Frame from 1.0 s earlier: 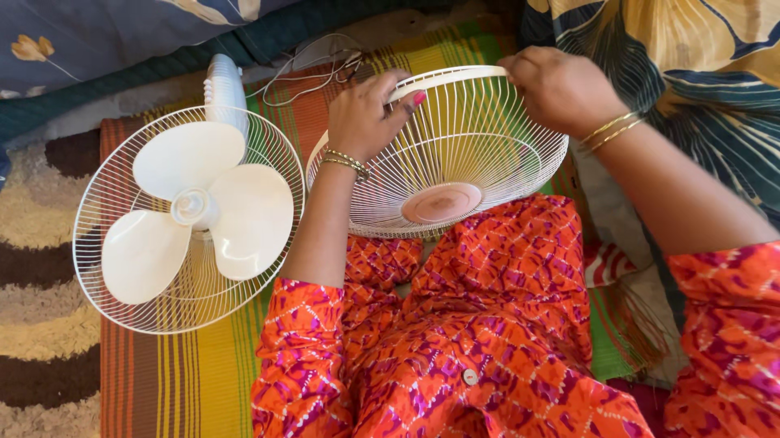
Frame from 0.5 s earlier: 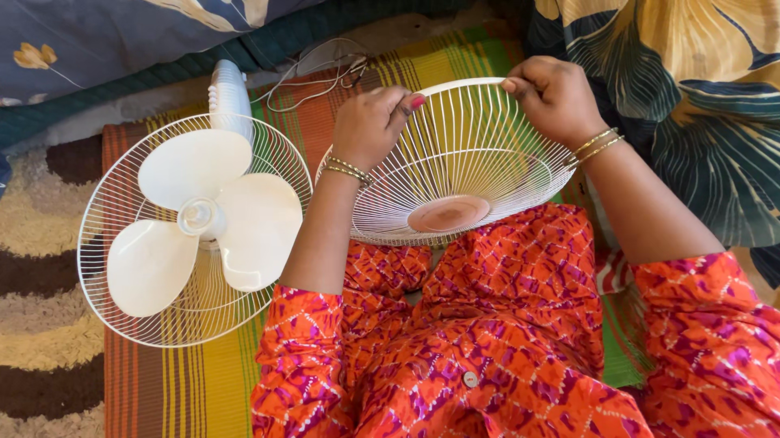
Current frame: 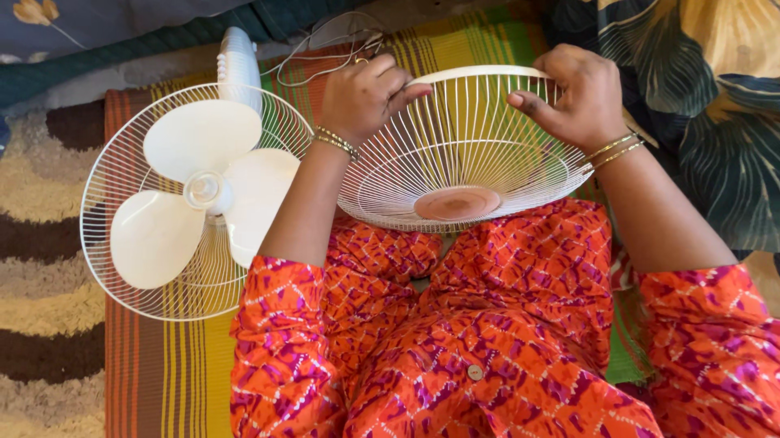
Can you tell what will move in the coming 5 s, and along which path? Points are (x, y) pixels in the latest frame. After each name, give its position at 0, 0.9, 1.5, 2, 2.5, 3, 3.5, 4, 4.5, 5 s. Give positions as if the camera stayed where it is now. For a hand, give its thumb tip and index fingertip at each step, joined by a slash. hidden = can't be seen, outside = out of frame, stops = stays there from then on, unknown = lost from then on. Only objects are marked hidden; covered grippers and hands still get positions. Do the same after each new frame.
white wire front fan guard with pink center cap: (463, 148) (464, 147) (465, 147) (456, 149) (456, 142) (459, 142) (502, 123) (512, 116) (518, 97) (524, 106)
left hand: (428, 95)/(401, 89) (389, 109)/(361, 109) (385, 106)/(367, 118) (336, 134)/(344, 133) (345, 119)/(331, 141) (346, 117)/(328, 137) (357, 141)/(357, 145) (360, 138)/(359, 127) (361, 137)/(362, 126) (363, 135)/(374, 131)
right hand: (509, 100)/(541, 83) (526, 104)/(559, 76) (525, 96)/(554, 74) (600, 55)/(571, 76) (586, 69)/(578, 93) (581, 71)/(577, 88) (648, 62)/(642, 79) (686, 59)/(659, 66) (706, 65)/(668, 34) (709, 72)/(669, 46)

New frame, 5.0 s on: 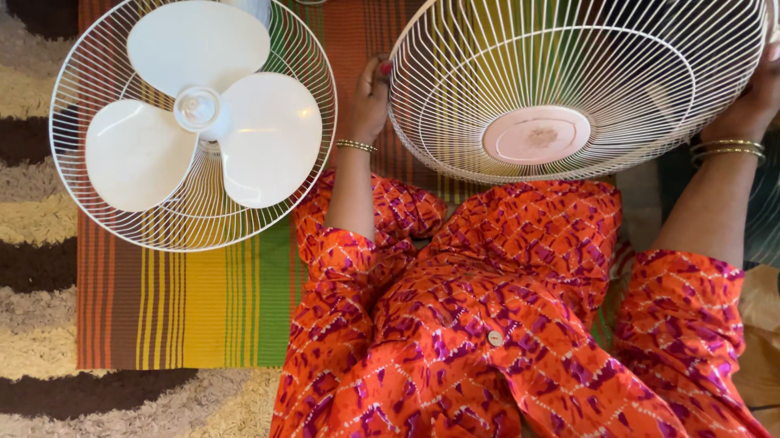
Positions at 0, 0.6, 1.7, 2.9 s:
white wire front fan guard with pink center cap: (570, 63) (506, 94) (467, 83) (461, 89)
left hand: (385, 67)/(397, 65) (354, 79)/(357, 62) (561, 18)/(550, 11) (543, 41)/(546, 30)
right hand: outside/(742, 21) (662, 79)/(654, 95) (569, 46)/(589, 14) (567, 62)/(583, 44)

